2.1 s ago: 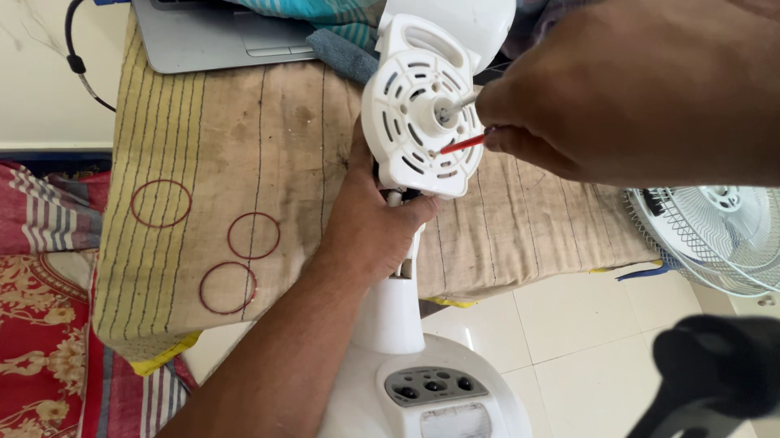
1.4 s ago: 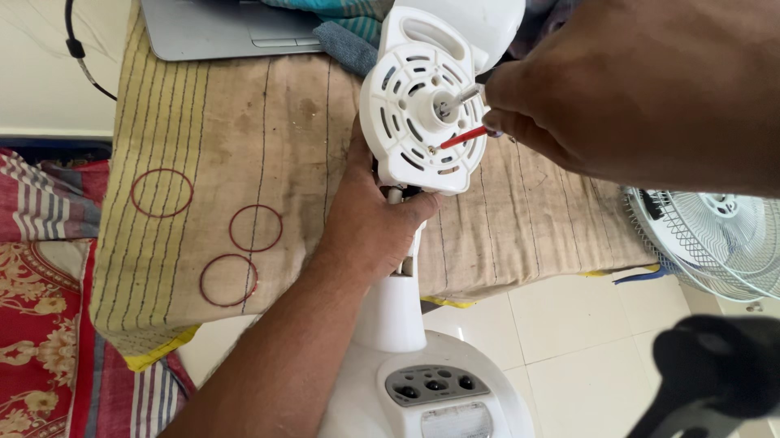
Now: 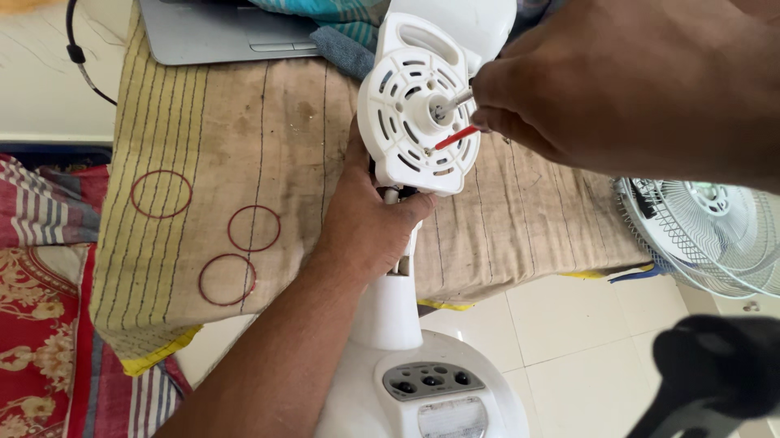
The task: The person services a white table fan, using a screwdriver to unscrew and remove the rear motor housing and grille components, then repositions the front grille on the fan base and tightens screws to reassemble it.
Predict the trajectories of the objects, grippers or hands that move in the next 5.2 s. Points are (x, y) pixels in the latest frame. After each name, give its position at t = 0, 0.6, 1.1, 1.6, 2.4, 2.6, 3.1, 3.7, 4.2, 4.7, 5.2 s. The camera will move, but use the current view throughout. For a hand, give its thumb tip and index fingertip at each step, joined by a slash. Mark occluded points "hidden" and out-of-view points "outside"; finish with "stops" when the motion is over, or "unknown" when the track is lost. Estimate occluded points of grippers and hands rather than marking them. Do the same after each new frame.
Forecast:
red screwdriver with clear handle: (470, 130) (478, 130) (479, 132) (476, 137) (487, 138) (481, 137) (485, 150) (483, 140) (482, 139) (485, 135) (481, 148)
left hand: (437, 198)/(376, 109) (439, 198)/(386, 108) (434, 200)/(380, 113) (444, 204)/(386, 109) (437, 205)/(382, 115) (441, 206)/(390, 123) (440, 203)/(386, 116) (439, 204)/(382, 113) (436, 205)/(371, 117) (440, 206)/(382, 122) (442, 206)/(392, 119)
right hand: (508, 138)/(536, 113) (505, 132)/(519, 106) (502, 127)/(524, 121) (505, 131)/(520, 117) (518, 154)/(513, 116) (513, 159)/(491, 122) (528, 171)/(509, 129) (505, 153)/(501, 114) (512, 142)/(532, 129) (506, 123)/(528, 127) (532, 157)/(530, 133)

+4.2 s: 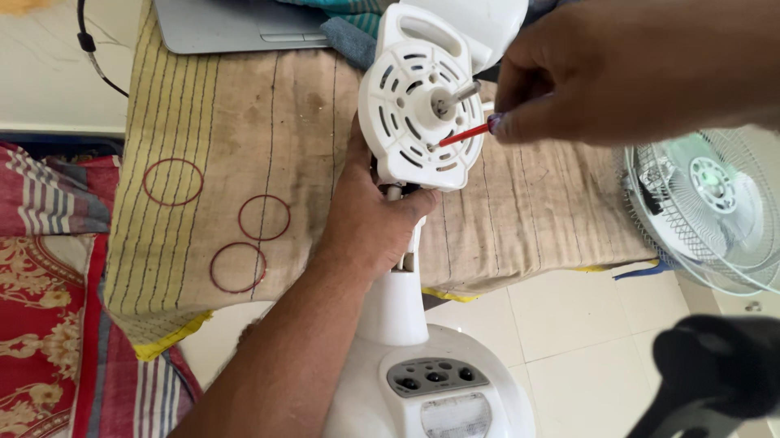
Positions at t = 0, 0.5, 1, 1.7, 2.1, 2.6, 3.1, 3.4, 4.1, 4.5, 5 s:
red screwdriver with clear handle: (485, 128) (488, 124) (484, 137) (478, 139) (490, 124) (486, 122) (461, 133) (467, 115) (469, 135) (484, 130) (471, 139)
small metal screw: (431, 147) (432, 147) (436, 148) (434, 147) (433, 147) (433, 147) (417, 145) (416, 144) (423, 146) stops
left hand: (439, 194)/(375, 105) (442, 194)/(386, 111) (444, 195)/(396, 108) (442, 194)/(392, 105) (442, 193)/(386, 105) (440, 194)/(384, 108) (425, 194)/(378, 114) (424, 194)/(379, 108) (427, 194)/(363, 103) (435, 193)/(367, 105) (429, 194)/(370, 103)
right hand: (515, 131)/(536, 119) (510, 111)/(532, 116) (534, 146)/(534, 122) (523, 157)/(515, 127) (510, 131)/(514, 104) (496, 111)/(514, 112) (511, 158)/(482, 121) (475, 110)/(497, 108) (509, 150)/(486, 123) (497, 121)/(512, 121) (511, 159)/(488, 126)

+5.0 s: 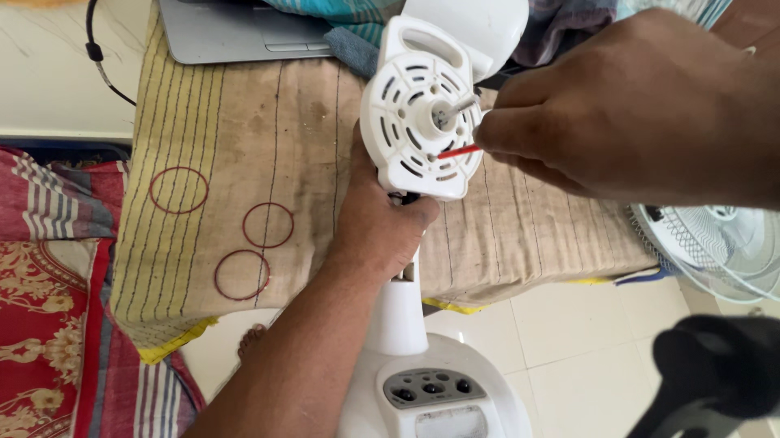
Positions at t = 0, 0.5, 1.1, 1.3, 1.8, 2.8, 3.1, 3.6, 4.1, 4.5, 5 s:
white table fan body: (401, 291) (402, 291) (401, 290) (402, 290) (403, 291) (402, 294) (402, 293) (398, 294) (398, 229) (384, 124) (388, 115)
red screwdriver with clear handle: (474, 148) (482, 144) (480, 149) (478, 151) (482, 146) (481, 151) (480, 148) (508, 140) (676, 164) (605, 202) (565, 211)
small metal screw: (431, 157) (435, 158) (437, 159) (439, 159) (440, 159) (437, 162) (437, 163) (433, 161) (463, 15) outside hidden
left hand: (432, 202)/(373, 113) (438, 202)/(374, 113) (438, 204)/(379, 111) (443, 201)/(393, 106) (448, 196)/(396, 105) (440, 208)/(382, 113) (442, 205)/(389, 115) (440, 201)/(387, 108) (460, 106)/outside outside (414, 70)/outside
right hand: (514, 168)/(490, 136) (501, 138)/(522, 133) (534, 171)/(519, 139) (522, 163)/(524, 137) (503, 145)/(512, 133) (507, 166)/(495, 135) (504, 155)/(502, 126) (530, 149)/(536, 126) (721, 193)/(702, 174) (620, 236)/(605, 217) (568, 227)/(561, 216)

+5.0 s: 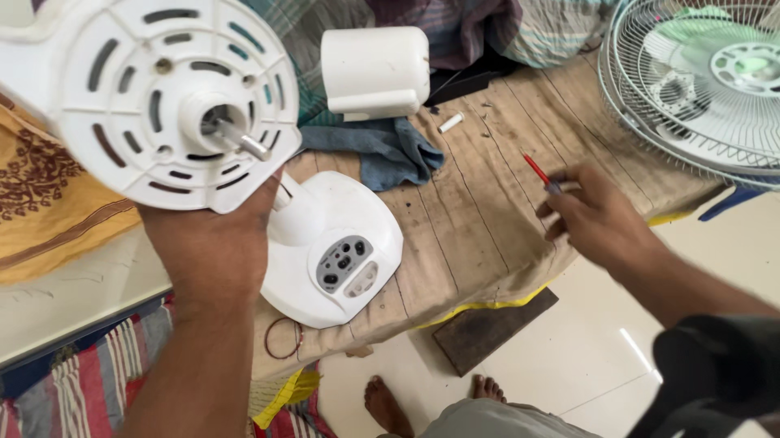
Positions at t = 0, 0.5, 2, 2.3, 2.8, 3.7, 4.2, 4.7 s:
white table fan body: (285, 201) (282, 202) (282, 202) (282, 202) (287, 192) (240, 171) stops
red screwdriver with clear handle: (546, 181) (518, 139) (495, 183) (477, 190) (452, 129) outside outside outside
left hand: (284, 166)/(206, 120) (284, 266)/(171, 238) (470, 254)/(446, 239) (431, 268)/(414, 253) (161, 171)/(103, 141) outside outside outside
right hand: (552, 196)/(548, 186) (528, 151)/(520, 135) (501, 204)/(507, 196) (486, 204)/(490, 194) (444, 173)/(447, 171) (190, 35)/(201, 32) (174, 32)/(185, 30) (176, 26)/(193, 13)

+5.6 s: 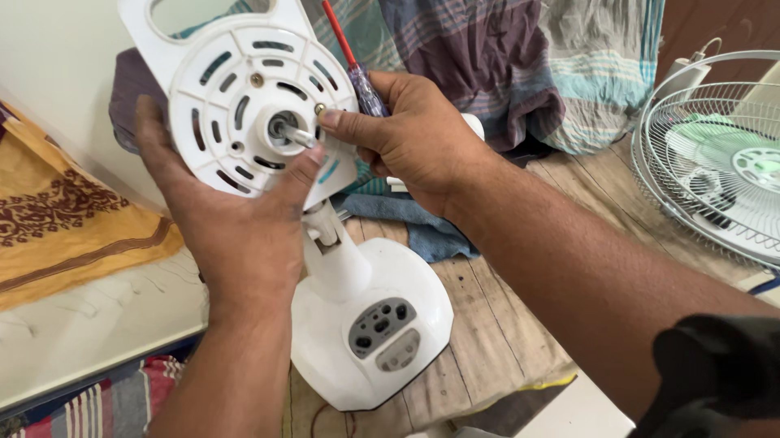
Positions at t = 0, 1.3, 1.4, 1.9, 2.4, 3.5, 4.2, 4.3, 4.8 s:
white table fan body: (327, 243) (332, 248) (332, 248) (335, 249) (335, 249) (319, 246) (306, 249) stops
red screwdriver with clear handle: (353, 67) (368, 136) (368, 136) (366, 138) (358, 132) (352, 116) (343, 132) (349, 126) (357, 113)
small metal screw: (321, 109) (324, 112) (323, 112) (322, 111) (319, 111) (299, 111) (281, 112) (287, 112) (303, 111)
left hand: (314, 158)/(158, 106) (317, 150)/(221, 120) (317, 145)/(218, 114) (317, 148)/(218, 117) (318, 146)/(216, 117) (302, 159)/(210, 92) (293, 173)/(185, 93) (295, 169)/(188, 88) (300, 171)/(208, 95)
right hand: (321, 120)/(325, 117) (425, 186)/(380, 149) (425, 187)/(378, 151) (425, 186)/(376, 152) (419, 179)/(376, 145) (379, 127)/(391, 99) (379, 157)/(379, 105) (378, 143)/(396, 121) (386, 113)/(393, 94)

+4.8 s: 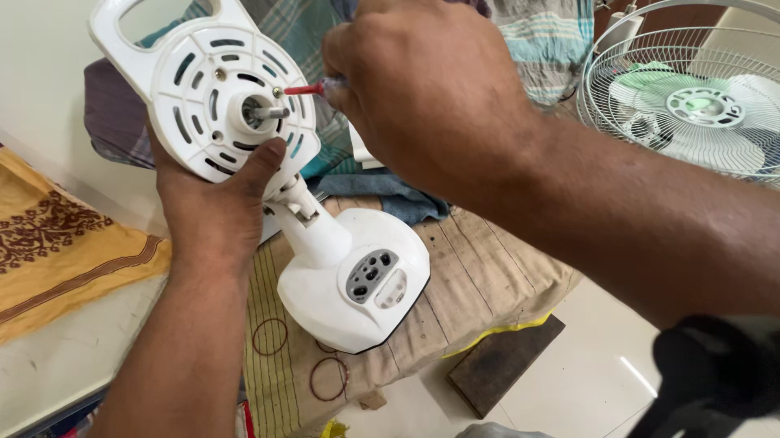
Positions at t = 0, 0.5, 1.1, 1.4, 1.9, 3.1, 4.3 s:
red screwdriver with clear handle: (319, 89) (317, 93) (311, 87) (316, 90) (323, 91) (312, 91) (301, 89)
left hand: (282, 146)/(197, 91) (284, 145)/(195, 86) (282, 144)/(195, 85) (281, 145)/(198, 87) (281, 146)/(191, 87) (274, 140)/(194, 84) (267, 140)/(210, 79)
right hand: (341, 86)/(345, 71) (341, 88)/(347, 78) (333, 95)/(352, 69) (334, 88)/(343, 73) (344, 98)/(353, 81) (352, 89)/(320, 76) (334, 106)/(324, 86)

